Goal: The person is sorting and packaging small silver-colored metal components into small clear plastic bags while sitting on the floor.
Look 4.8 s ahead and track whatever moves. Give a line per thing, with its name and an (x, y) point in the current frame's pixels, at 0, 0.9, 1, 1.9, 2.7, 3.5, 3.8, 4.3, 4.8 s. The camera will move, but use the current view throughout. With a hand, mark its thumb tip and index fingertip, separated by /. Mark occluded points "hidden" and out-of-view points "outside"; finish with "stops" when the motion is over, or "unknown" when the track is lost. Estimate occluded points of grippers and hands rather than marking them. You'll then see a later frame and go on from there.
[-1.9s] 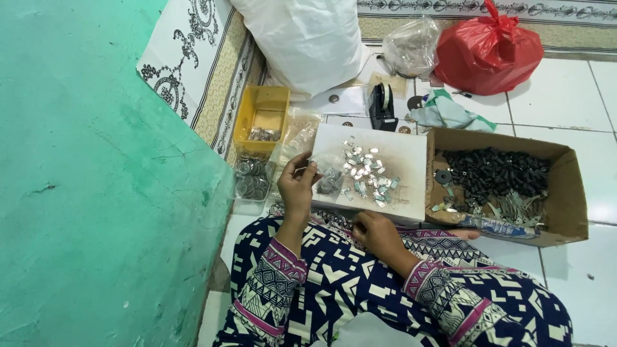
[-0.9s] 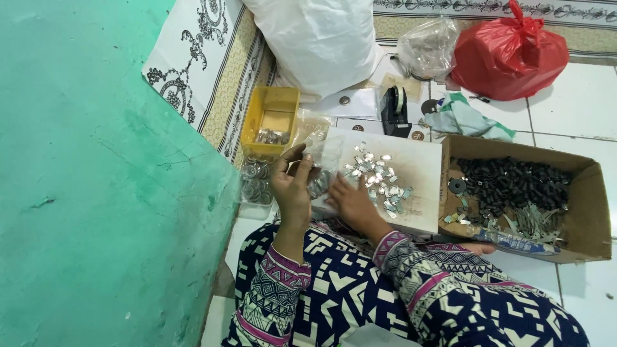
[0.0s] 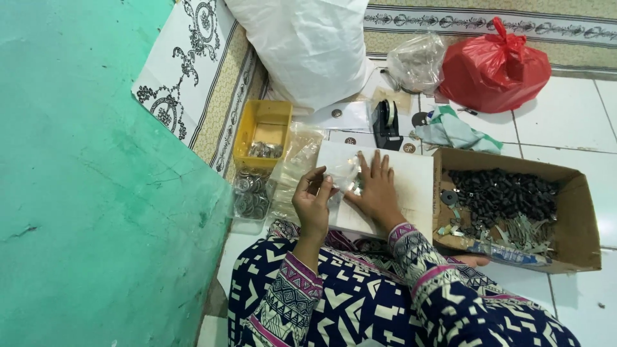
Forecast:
small clear plastic bag of metal parts: (342, 175) (358, 185) (354, 188) (357, 189) (358, 186) (356, 189) (353, 185) (336, 189) (339, 192)
bunch of small silver metal pieces: (356, 179) (369, 194) (368, 194) hidden (370, 189) (367, 194) (367, 194) (367, 194) (358, 192)
left hand: (331, 176)/(323, 168) (349, 184)/(342, 172) (345, 182)/(339, 171) (345, 183)/(340, 173) (343, 183)/(338, 178) (346, 174)/(334, 162) (344, 172)/(333, 162) (318, 170)/(306, 163) (331, 173)/(323, 166)
right hand: (339, 194)/(360, 151) (361, 206)/(370, 186) (361, 203)/(368, 190) (368, 196)/(372, 194) (387, 187)/(386, 178) (363, 181)/(356, 171) (364, 176)/(354, 161) (374, 151)/(371, 138) (361, 193)/(356, 186)

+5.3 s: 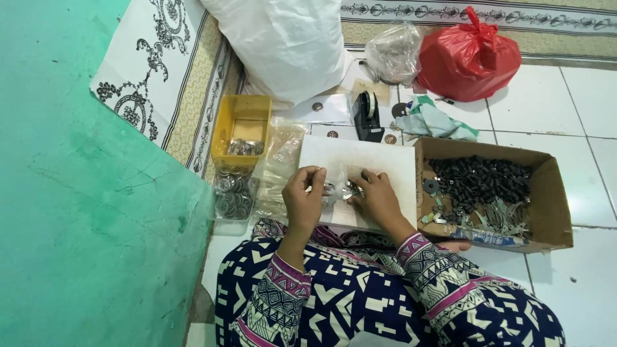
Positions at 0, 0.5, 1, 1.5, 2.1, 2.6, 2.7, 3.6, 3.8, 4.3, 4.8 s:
small clear plastic bag of metal parts: (334, 188) (338, 186) (343, 185) (346, 184) (341, 180) (346, 168) (345, 166) (333, 183) stops
bunch of small silver metal pieces: (352, 190) (354, 189) (362, 188) (364, 193) (364, 193) (364, 193) (364, 193) (352, 185) (348, 188) (350, 191) (352, 195)
left hand: (322, 170)/(323, 174) (329, 169)/(329, 171) (331, 174)/(329, 170) (332, 170)/(331, 165) (331, 166)/(329, 160) (337, 159)/(334, 151) (334, 159)/(332, 150) (324, 167)/(321, 157) (329, 167)/(327, 159) (329, 168)/(327, 160) (324, 166)/(324, 159)
right hand: (351, 201)/(350, 179) (359, 193)/(355, 183) (364, 184)/(360, 177) (373, 157)/(375, 148) (337, 169)/(333, 158) (357, 146)/(349, 127) (368, 140)/(365, 120) (360, 183)/(357, 169) (345, 198)/(343, 180) (353, 196)/(348, 189) (366, 182)/(366, 175)

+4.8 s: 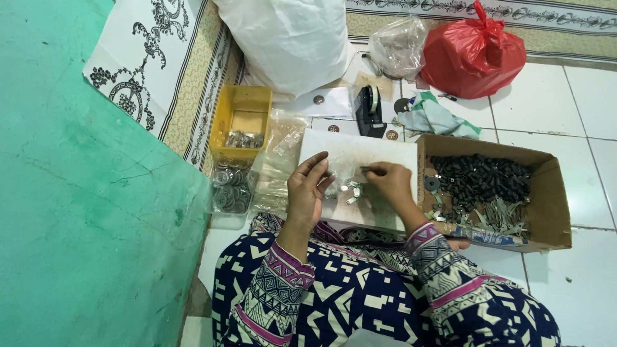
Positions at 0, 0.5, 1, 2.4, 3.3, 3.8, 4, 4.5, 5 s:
left hand: (326, 162)/(326, 154) (335, 167)/(333, 151) (315, 163)/(313, 148) (328, 163)/(326, 153) (327, 165)/(324, 154) (323, 164)/(319, 152) (325, 164)/(322, 153) (330, 159)/(325, 151) (327, 162)/(321, 155)
right hand: (367, 179)/(367, 171) (351, 169)/(344, 158) (368, 170)/(364, 159) (367, 156)/(373, 145) (332, 163)/(327, 150) (349, 155)/(350, 134) (355, 146)/(359, 126) (363, 206)/(357, 182) (349, 199)/(352, 172)

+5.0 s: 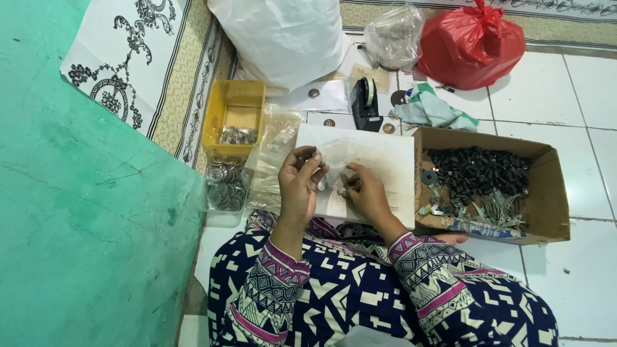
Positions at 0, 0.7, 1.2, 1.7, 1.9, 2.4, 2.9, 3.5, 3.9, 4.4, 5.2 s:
small clear plastic bag of metal parts: (332, 167) (333, 167) (328, 171) (327, 176) (332, 190) (344, 190) (350, 197) (317, 192) (280, 178) (314, 177) (361, 196)
bunch of small silver metal pieces: (346, 189) (362, 173) hidden hidden hidden hidden hidden hidden hidden hidden hidden
left hand: (319, 157)/(314, 150) (318, 158)/(312, 149) (317, 158)/(312, 148) (319, 172)/(311, 166) (323, 177)/(316, 171) (332, 182)/(329, 178) (340, 169)/(336, 159) (292, 178)/(285, 167) (254, 170)/(246, 165) (300, 163)/(293, 155) (360, 175)/(351, 165)
right hand: (345, 194)/(347, 166) (359, 179)/(361, 155) (333, 153)/(329, 133) (312, 207)/(318, 184) (336, 225)/(344, 205) (330, 264)/(341, 235) (383, 220)/(388, 214) (354, 210)/(359, 196) (408, 186)/(433, 170) (316, 174)/(316, 178) (371, 178)/(375, 146)

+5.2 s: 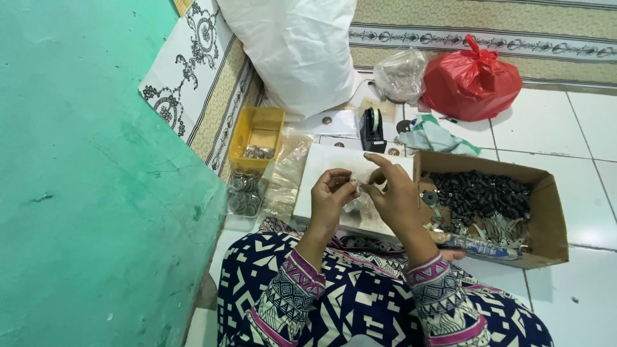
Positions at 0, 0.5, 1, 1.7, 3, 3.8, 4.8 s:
left hand: (356, 182)/(349, 173) (358, 187)/(354, 172) (360, 190)/(361, 186) (356, 163)/(358, 161) (362, 173)/(352, 167) (344, 176)/(353, 179) (353, 179)/(352, 172)
right hand: (366, 186)/(368, 156) (367, 190)/(368, 186) (388, 165)/(389, 151) (375, 167)/(378, 164) (371, 172)/(386, 152) (379, 181)/(377, 154) (370, 173)/(374, 158)

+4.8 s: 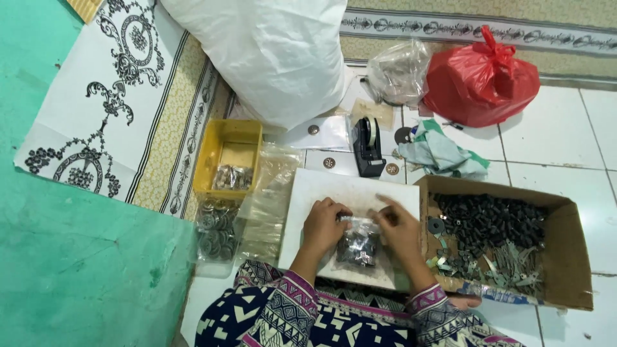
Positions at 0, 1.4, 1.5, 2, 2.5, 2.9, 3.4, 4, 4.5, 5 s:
strip of clear tape: hidden (379, 161) (381, 162) (385, 161) (362, 222) (359, 227) hidden hidden hidden hidden
left hand: (350, 225)/(348, 214) (352, 223)/(350, 214) (352, 223)/(350, 214) (352, 224)/(349, 215) (355, 224)/(351, 214) (355, 227)/(354, 211) (361, 227)/(357, 224) (359, 224)/(356, 223) (362, 231)/(345, 202) (365, 230)/(359, 218)
right hand: (370, 216)/(374, 199) (384, 166)/(398, 150) (386, 168)/(401, 154) (397, 160)/(420, 147) (365, 225)/(388, 196) (359, 233)/(389, 200) (362, 231)/(390, 201) (372, 245)/(389, 213) (380, 241)/(384, 207) (369, 246)/(408, 211)

